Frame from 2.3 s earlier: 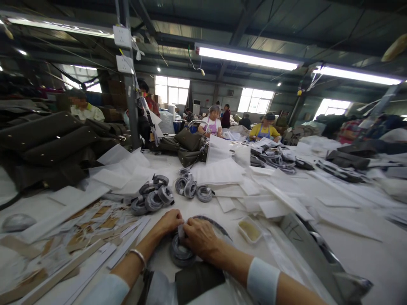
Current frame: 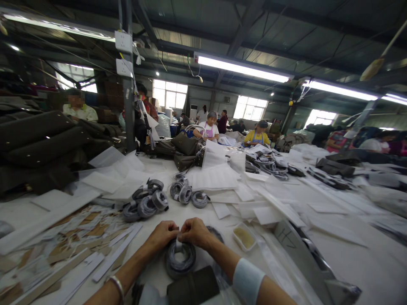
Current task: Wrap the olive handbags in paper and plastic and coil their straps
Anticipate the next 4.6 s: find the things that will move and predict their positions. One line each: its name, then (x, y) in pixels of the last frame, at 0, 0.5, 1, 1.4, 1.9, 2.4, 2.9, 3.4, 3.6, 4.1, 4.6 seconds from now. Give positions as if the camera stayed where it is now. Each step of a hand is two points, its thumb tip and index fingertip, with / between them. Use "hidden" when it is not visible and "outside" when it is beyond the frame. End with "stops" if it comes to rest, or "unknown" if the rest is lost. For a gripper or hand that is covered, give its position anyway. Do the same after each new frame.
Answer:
left hand: (180, 234)/(175, 235) (182, 232)/(178, 235) (174, 243)/(173, 242) (172, 244)/(172, 238) (174, 248)/(179, 243) (173, 246)/(176, 244) (173, 245)/(177, 240) (174, 250)/(181, 244) (177, 247)/(180, 244) (176, 246)/(178, 243) (178, 242)/(179, 239)
right hand: (180, 242)/(180, 235) (180, 243)/(181, 238) (180, 239)/(181, 236) (179, 242)/(182, 238) (180, 239)/(181, 238) (180, 238)/(176, 235) (179, 252)/(179, 250) (179, 246)/(178, 242) (180, 246)/(178, 241) (201, 245)/(197, 233) (339, 270)/(342, 281)

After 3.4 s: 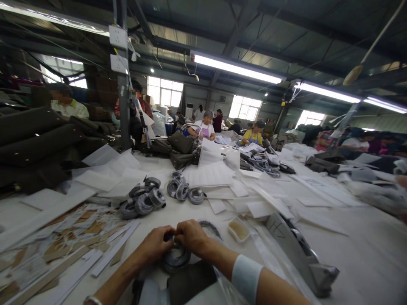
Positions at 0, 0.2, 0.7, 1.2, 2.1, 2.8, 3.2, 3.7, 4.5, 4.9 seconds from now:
coiled grey wrapped strap: (176, 255) (176, 254) (177, 252) (179, 246) (179, 246) (179, 248) (180, 249) (177, 251) (187, 246) (190, 242)
piece of clear tape: hidden hidden hidden (318, 256) hidden (179, 230) (178, 232) (173, 229) hidden hidden
left hand: (171, 245)/(178, 238) (174, 242)/(178, 238) (174, 241)/(176, 238) (176, 237)/(176, 234) (175, 236)/(176, 233) (178, 237)/(176, 233) (177, 239)/(178, 233) (175, 242)/(176, 226) (182, 238)/(182, 221) (186, 234)/(185, 219)
right hand: (177, 241)/(175, 237) (178, 241)/(175, 236) (198, 238)/(194, 227) (321, 255)/(324, 264) unknown

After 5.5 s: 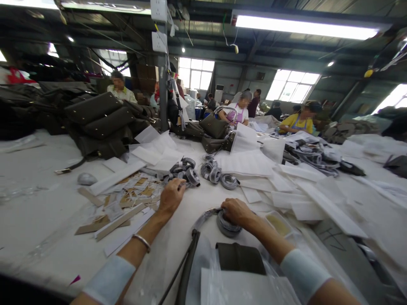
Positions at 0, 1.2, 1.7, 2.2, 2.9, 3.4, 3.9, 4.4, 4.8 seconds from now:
coiled grey wrapped strap: (229, 223) (229, 213) stops
brown and white hang tag: hidden hidden hidden hidden (134, 199) (147, 205) (181, 227) (182, 234) (211, 228)
left hand: (185, 188)/(187, 184) (155, 195)/(154, 192) (157, 220)/(159, 217) (153, 217)/(159, 219) (137, 202)/(133, 204) (157, 189)/(154, 189) (190, 199)/(195, 191) (199, 209)/(197, 215) (201, 213)/(202, 218)
right hand: (228, 214)/(223, 209) (230, 206)/(226, 203) (230, 209)/(224, 197) (201, 227)/(193, 226) (195, 233)/(186, 232) (184, 221)/(181, 213) (184, 205)/(181, 208) (207, 202)/(204, 208) (221, 198)/(218, 204)

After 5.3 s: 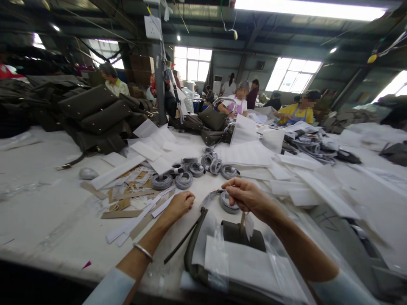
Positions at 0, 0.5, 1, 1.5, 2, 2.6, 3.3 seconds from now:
brown and white hang tag: (247, 225) (232, 222) (221, 220) (219, 219) (210, 218) (204, 210) (201, 210)
left hand: (198, 198)/(197, 202) (214, 204)/(215, 202) (211, 208)/(209, 209) (211, 200)/(206, 207) (211, 201)/(206, 208) (205, 188)/(204, 197) (198, 180)/(204, 192)

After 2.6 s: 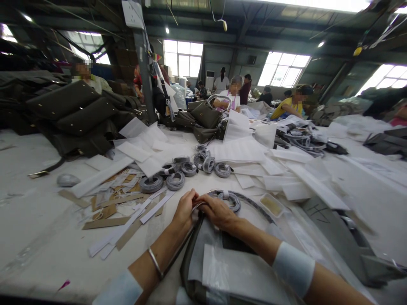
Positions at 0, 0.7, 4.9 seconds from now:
olive handbag wrapped in paper: (237, 259) (236, 260) (255, 269)
left hand: (196, 189)/(196, 198) (189, 181)/(196, 192) (183, 254)/(185, 221)

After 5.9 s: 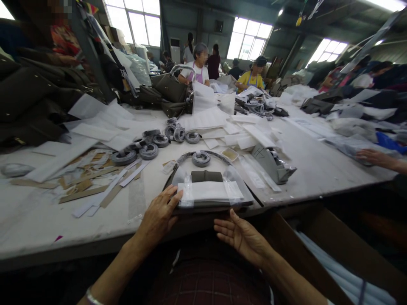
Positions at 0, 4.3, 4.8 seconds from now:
olive handbag wrapped in paper: (209, 188) (301, 165) (301, 165)

